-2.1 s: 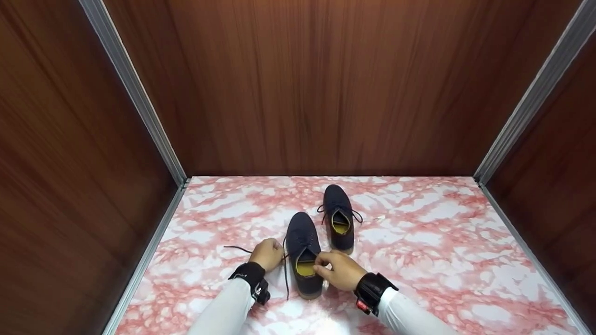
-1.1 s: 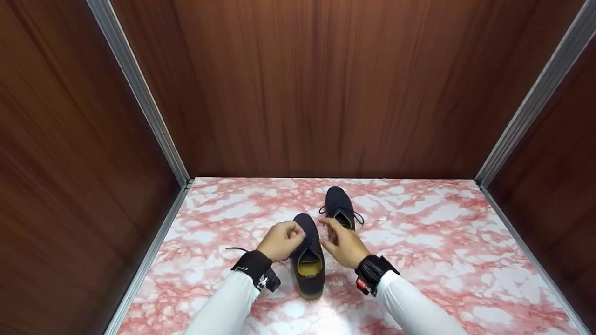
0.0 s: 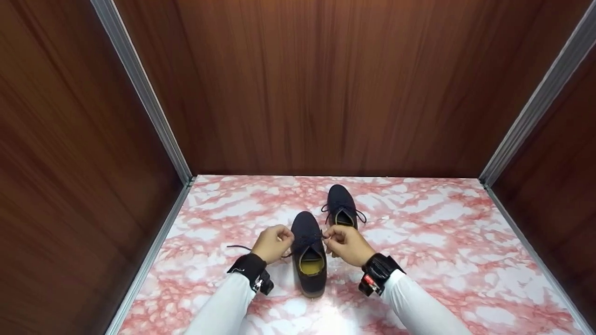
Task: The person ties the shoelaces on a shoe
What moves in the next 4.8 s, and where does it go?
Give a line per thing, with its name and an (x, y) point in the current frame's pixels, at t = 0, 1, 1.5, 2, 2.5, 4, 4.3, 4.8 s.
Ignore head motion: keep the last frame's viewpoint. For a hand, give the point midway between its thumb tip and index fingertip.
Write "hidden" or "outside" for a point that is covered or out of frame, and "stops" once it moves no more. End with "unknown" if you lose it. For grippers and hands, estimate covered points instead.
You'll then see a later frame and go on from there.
left hand: (298, 236) (292, 241) (292, 230) (294, 226) (278, 239) (280, 230) (283, 230) (291, 227)
right hand: (329, 239) (348, 228) (353, 224) (352, 223) (360, 228) (361, 242) (363, 240) (360, 235)

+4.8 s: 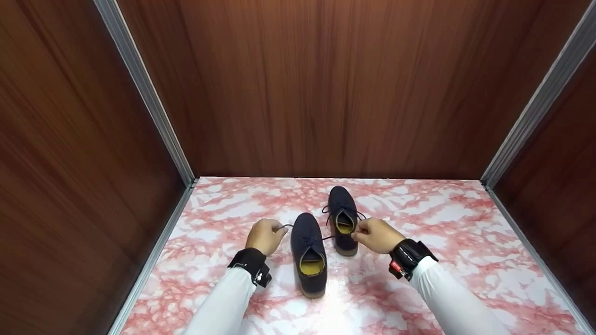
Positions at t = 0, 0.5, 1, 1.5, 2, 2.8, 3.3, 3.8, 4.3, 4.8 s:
dark shoelace: (308, 243) (310, 242) (309, 242) (309, 242) (309, 242) (318, 232) (320, 230) (317, 227) stops
left hand: (291, 228) (299, 230) (295, 222) (289, 219) (291, 216) (321, 223) (326, 233) (321, 229) (318, 225) (316, 223)
right hand: (360, 236) (358, 232) (356, 233) (357, 233) (359, 232) (344, 218) (333, 207) (326, 206) (329, 210) (333, 209)

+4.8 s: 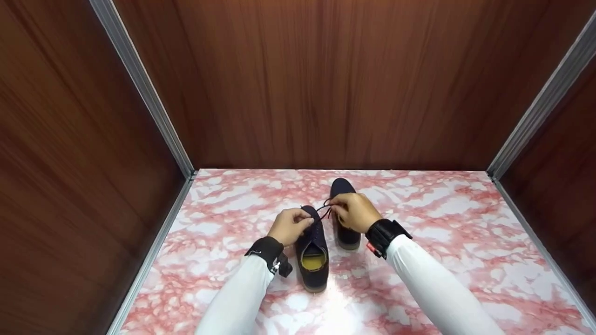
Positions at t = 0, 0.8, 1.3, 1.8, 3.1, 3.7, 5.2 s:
dark shoelace: (318, 221) (318, 222) (312, 229) (305, 222) (296, 232) (300, 235) (304, 240)
left hand: (317, 217) (316, 220) (302, 212) (303, 221) (295, 218) (291, 231) (299, 241)
right hand: (335, 203) (335, 201) (335, 201) (312, 189) (307, 238) (318, 228) (324, 221)

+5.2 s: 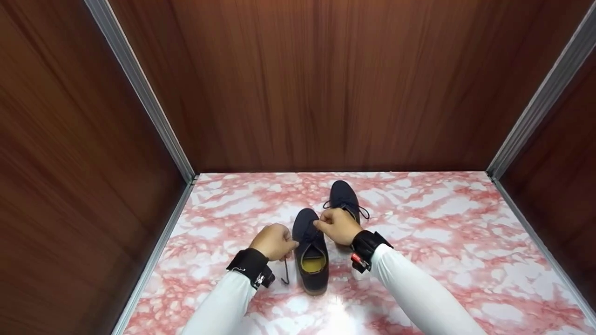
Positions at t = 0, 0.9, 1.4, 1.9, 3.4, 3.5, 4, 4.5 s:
left hand: (299, 243) (311, 244) (315, 234) (313, 234) (309, 234) stops
right hand: (323, 224) (323, 223) (323, 222) (322, 220) (326, 248) (325, 245) (324, 237) (325, 238)

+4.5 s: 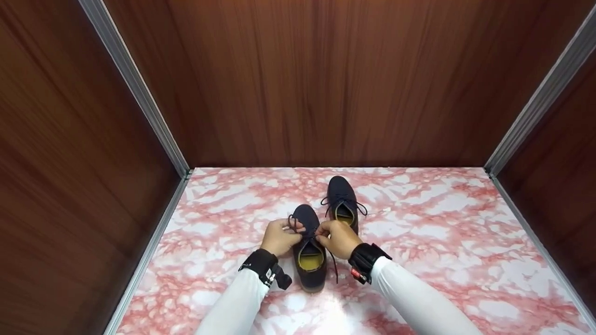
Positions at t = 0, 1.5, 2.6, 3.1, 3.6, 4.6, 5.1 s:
right hand: (323, 235) (311, 231) (318, 235) (316, 233) (315, 233) (322, 236) (325, 237)

